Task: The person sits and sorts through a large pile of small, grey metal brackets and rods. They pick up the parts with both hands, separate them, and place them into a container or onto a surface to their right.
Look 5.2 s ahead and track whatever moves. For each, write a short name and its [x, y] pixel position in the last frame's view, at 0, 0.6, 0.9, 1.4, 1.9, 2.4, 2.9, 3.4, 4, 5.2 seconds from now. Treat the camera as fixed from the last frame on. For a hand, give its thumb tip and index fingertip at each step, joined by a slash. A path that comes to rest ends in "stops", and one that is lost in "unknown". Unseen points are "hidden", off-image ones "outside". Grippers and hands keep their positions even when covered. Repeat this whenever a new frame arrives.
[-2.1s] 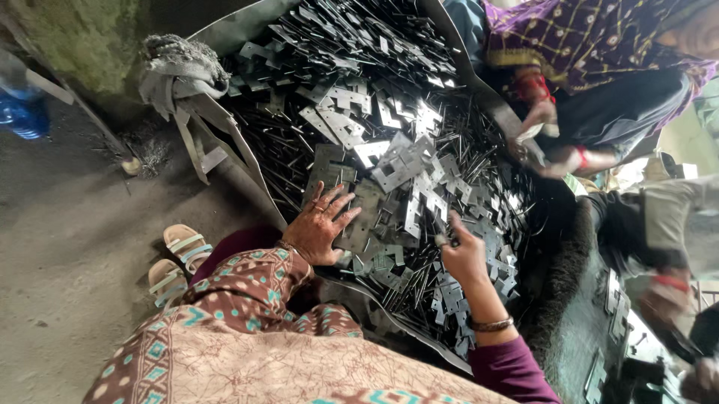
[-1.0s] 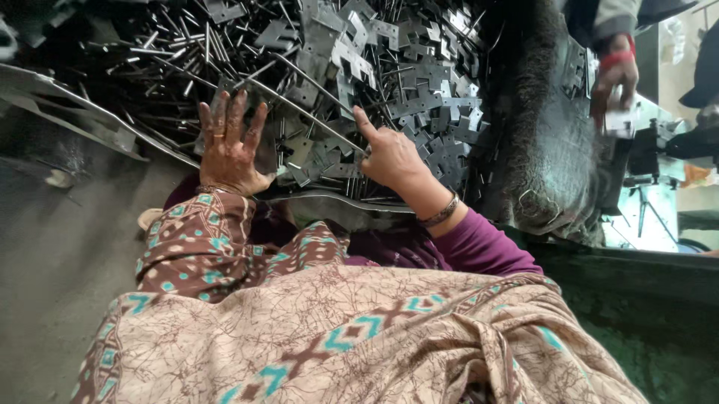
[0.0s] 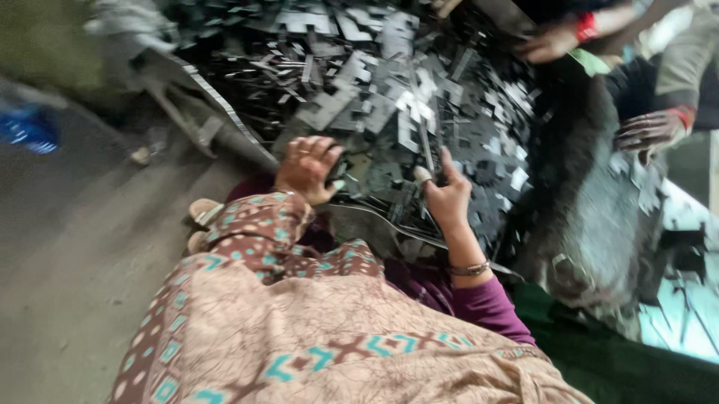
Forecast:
long bent metal rods: [427, 132] [251, 93] [271, 97] [293, 126] stops
notched steel hinge leaf: hidden hidden hidden hidden [462, 144] [441, 156] [448, 203] [510, 205] [406, 168] [666, 208]
notched steel hinge leaf: hidden hidden hidden hidden hidden hidden hidden [550, 168] [573, 206] [668, 210]
left hand: [341, 186]/[339, 146] [327, 174]/[339, 144] [332, 171]/[343, 147] [361, 152]/[372, 143] [378, 114]/[376, 103] [366, 152]/[380, 128] [392, 203]/[391, 202] [410, 196]/[422, 192] [358, 160]/[359, 146] [350, 197]/[351, 147]
right hand: [417, 169]/[441, 145] [325, 162]/[315, 108] [429, 219]/[431, 188] [443, 219]/[462, 203] [429, 214]/[435, 183] [436, 203]/[445, 172] [441, 192]/[449, 173] [486, 184]/[492, 160] [539, 215]/[544, 208] [603, 223]/[636, 213]

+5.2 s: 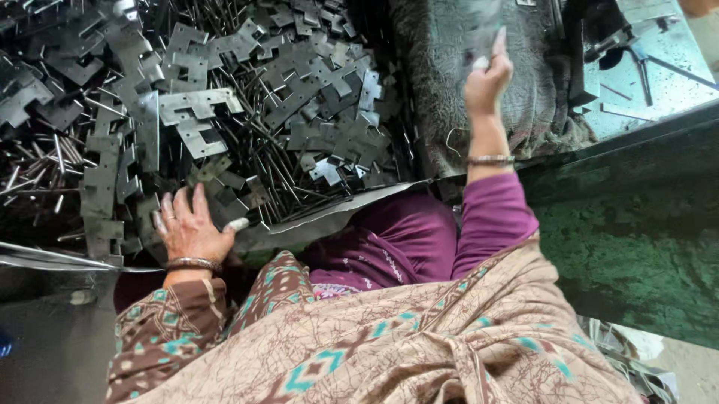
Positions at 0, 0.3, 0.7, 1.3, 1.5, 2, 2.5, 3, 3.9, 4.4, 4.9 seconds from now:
notched steel hinge leaf: [481, 28] [473, 47] [431, 78] [431, 78] [431, 78] [431, 78] [431, 78] [431, 78] hidden hidden hidden
notched steel hinge leaf: [485, 28] [477, 46] [441, 78] [441, 78] [441, 78] [441, 78] [441, 78] [441, 78] hidden hidden hidden
notched steel hinge leaf: hidden [186, 203] [238, 203] [267, 182] [268, 189] [248, 192] [277, 206] [355, 153] [460, 74] stops
notched steel hinge leaf: hidden hidden hidden [348, 144] [354, 156] [365, 154] [283, 210] [362, 152] [469, 75] stops
notched steel hinge leaf: hidden hidden hidden hidden hidden hidden hidden hidden [197, 150] [169, 166] [260, 189]
left hand: [240, 223]/[197, 181] [242, 223]/[195, 190] [252, 219]/[226, 185] [279, 182]/[285, 174] [286, 191]/[284, 189] [259, 171]/[259, 163] [260, 177]/[289, 188] [215, 216]/[174, 208] [183, 156]/[180, 146] [134, 138]/[174, 138] [266, 181]/[260, 166]
right hand: [475, 60]/[496, 28] [470, 68]/[480, 30] [346, 173]/[340, 136] [352, 168]/[345, 151] [347, 169]/[352, 155] [367, 154]/[365, 131] [300, 231]/[265, 203] [373, 166]/[362, 138] [391, 109]/[403, 78] [355, 152]/[345, 114] [354, 156]/[351, 142]

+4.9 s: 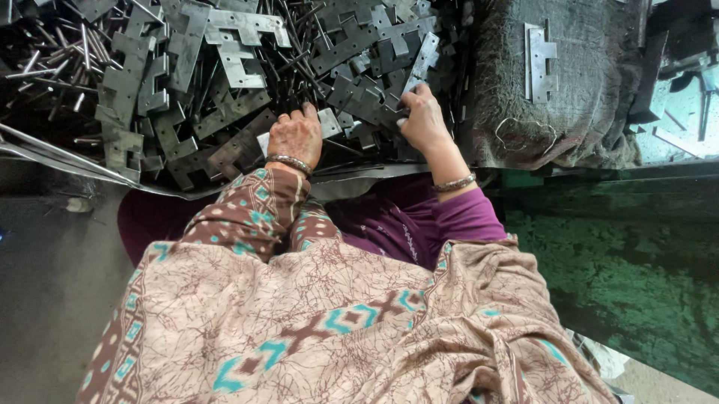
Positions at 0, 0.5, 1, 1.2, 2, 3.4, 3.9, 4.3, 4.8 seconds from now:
notched steel hinge leaf: [299, 132] [221, 97] [254, 112] [260, 140] [259, 146] [305, 125] [267, 121] [332, 149] [598, 22]
notched steel hinge leaf: [402, 107] [428, 121] [401, 144] [402, 144] [399, 152] [403, 146] [385, 126] [345, 155] [603, 23]
left hand: [307, 125]/[305, 109] [236, 108]/[235, 99] [258, 110]/[254, 101] [262, 154]/[273, 143] [272, 153]/[273, 149] [318, 134]/[321, 132] [272, 100]/[274, 85] [344, 134]/[342, 141] [274, 148]/[262, 111]
right hand: [401, 121]/[403, 106] [449, 108]/[452, 89] [405, 122]/[401, 104] [402, 124]/[398, 104] [400, 132]/[395, 121] [408, 135]/[404, 119] [383, 146]/[390, 96] [351, 173]/[335, 141] [589, 38]/[621, 0]

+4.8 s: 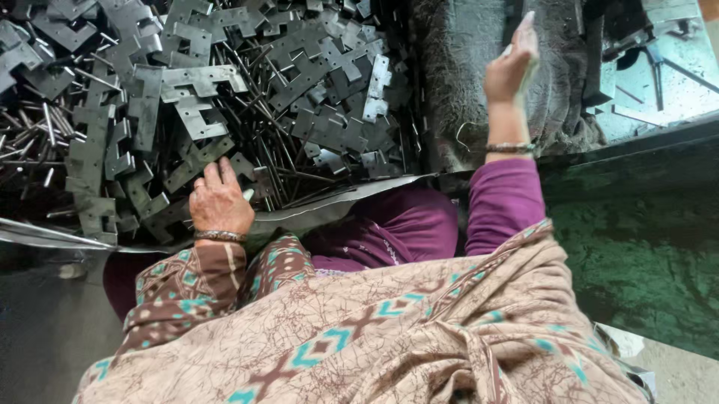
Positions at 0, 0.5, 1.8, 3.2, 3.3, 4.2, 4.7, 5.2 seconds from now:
notched steel hinge leaf: [515, 31] [489, 58] hidden hidden hidden hidden hidden hidden
notched steel hinge leaf: [519, 31] [500, 60] hidden hidden hidden hidden hidden hidden
notched steel hinge leaf: [200, 164] [204, 167] [196, 191] [313, 135] [379, 78] [470, 53] stops
notched steel hinge leaf: hidden hidden [324, 153] [324, 129] [390, 76] [482, 53] stops
notched steel hinge leaf: hidden hidden hidden hidden hidden [108, 150] [249, 177] [208, 164]
notched steel hinge leaf: hidden hidden hidden hidden hidden [310, 125] [334, 134] [339, 141]
left hand: [239, 192]/[221, 160] [233, 179]/[232, 177] [204, 187]/[191, 174] [295, 190]/[278, 147] [274, 198]/[260, 154] [96, 128]/[104, 115] [290, 178]/[293, 173] [242, 139]/[241, 131]
right hand: [512, 45]/[531, 10] [371, 96]/[391, 63] [331, 178]/[325, 168] [353, 141]/[343, 115] [408, 98]/[407, 76] [335, 152]/[320, 118] [369, 140]/[362, 125] [371, 157]/[366, 139]

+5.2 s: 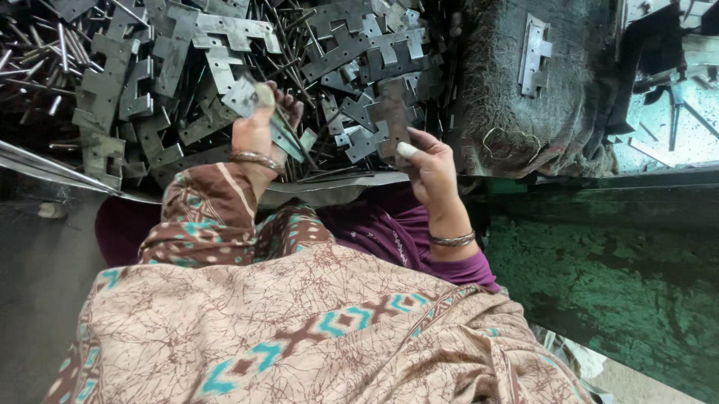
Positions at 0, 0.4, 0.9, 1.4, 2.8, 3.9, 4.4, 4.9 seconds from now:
notched steel hinge leaf: [267, 118] [303, 165] [420, 103] [566, 27] [545, 65] [545, 65] hidden hidden
notched steel hinge leaf: [392, 121] [315, 168] [429, 104] [568, 30] [554, 68] [554, 68] hidden hidden
notched steel hinge leaf: [224, 70] [224, 70] [224, 70] [284, 48] [332, 132] [370, 123] [547, 38] [525, 64]
notched steel hinge leaf: hidden hidden hidden hidden [393, 140] [382, 122] [551, 39] [535, 65]
notched steel hinge leaf: hidden hidden hidden hidden hidden hidden [228, 73] [141, 71]
left hand: [280, 101]/[280, 93] [294, 124]/[323, 130] [241, 99]/[248, 68] [228, 76]/[232, 68] [336, 129]/[339, 121] [342, 164]/[325, 114] [231, 120]/[232, 97] [128, 57]/[138, 49]
right hand: [404, 145]/[403, 126] [334, 185]/[331, 153] [431, 134]/[430, 110] [552, 73]/[569, 43] [403, 145]/[401, 133] [396, 141]/[387, 109] [541, 78]/[567, 35] [358, 131]/[358, 98]

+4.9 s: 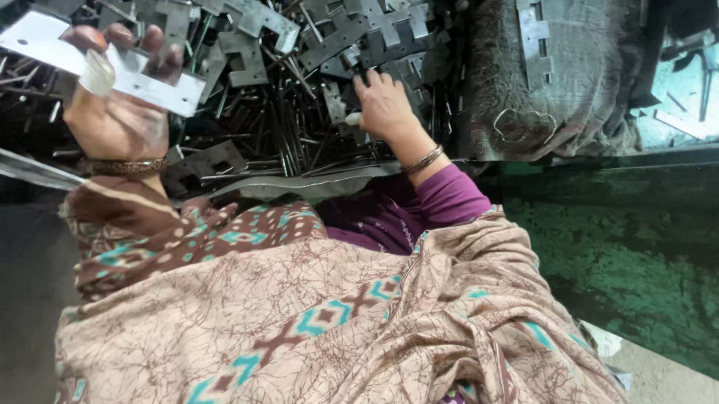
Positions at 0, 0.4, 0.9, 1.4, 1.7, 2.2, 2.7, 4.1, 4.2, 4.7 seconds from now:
notched steel hinge leaf: [103, 65] [321, 118] [311, 117] [238, 136] [290, 144] [438, 38] [588, 15] [558, 33] stops
notched steel hinge leaf: hidden hidden [365, 104] [400, 109] [296, 143] [445, 41] [593, 17] [572, 34] stops
notched steel hinge leaf: hidden hidden [249, 40] [249, 40] [249, 40] [247, 44] [245, 47] [301, 80] [301, 75] [312, 120]
notched steel hinge leaf: hidden hidden hidden [400, 110] [400, 110] [400, 110] [400, 110] [377, 100] [382, 96] [325, 121]
left hand: [88, 51]/[97, 42] [327, 143]/[320, 115] [309, 141]/[308, 117] [287, 110]/[289, 84] [304, 106]/[326, 102] [301, 99]/[281, 54] [271, 98]/[247, 44] [303, 95]/[302, 81] [301, 81]/[299, 76] [336, 116]/[343, 117]
right hand: [355, 114]/[354, 78] [368, 115]/[364, 82] [378, 118]/[368, 100] [472, 69]/[434, 53] [328, 116]/[326, 89] [444, 61]/[445, 27] [566, 38]/[587, 2] [394, 113]/[391, 74] [393, 118]/[394, 75] [348, 135]/[338, 93]

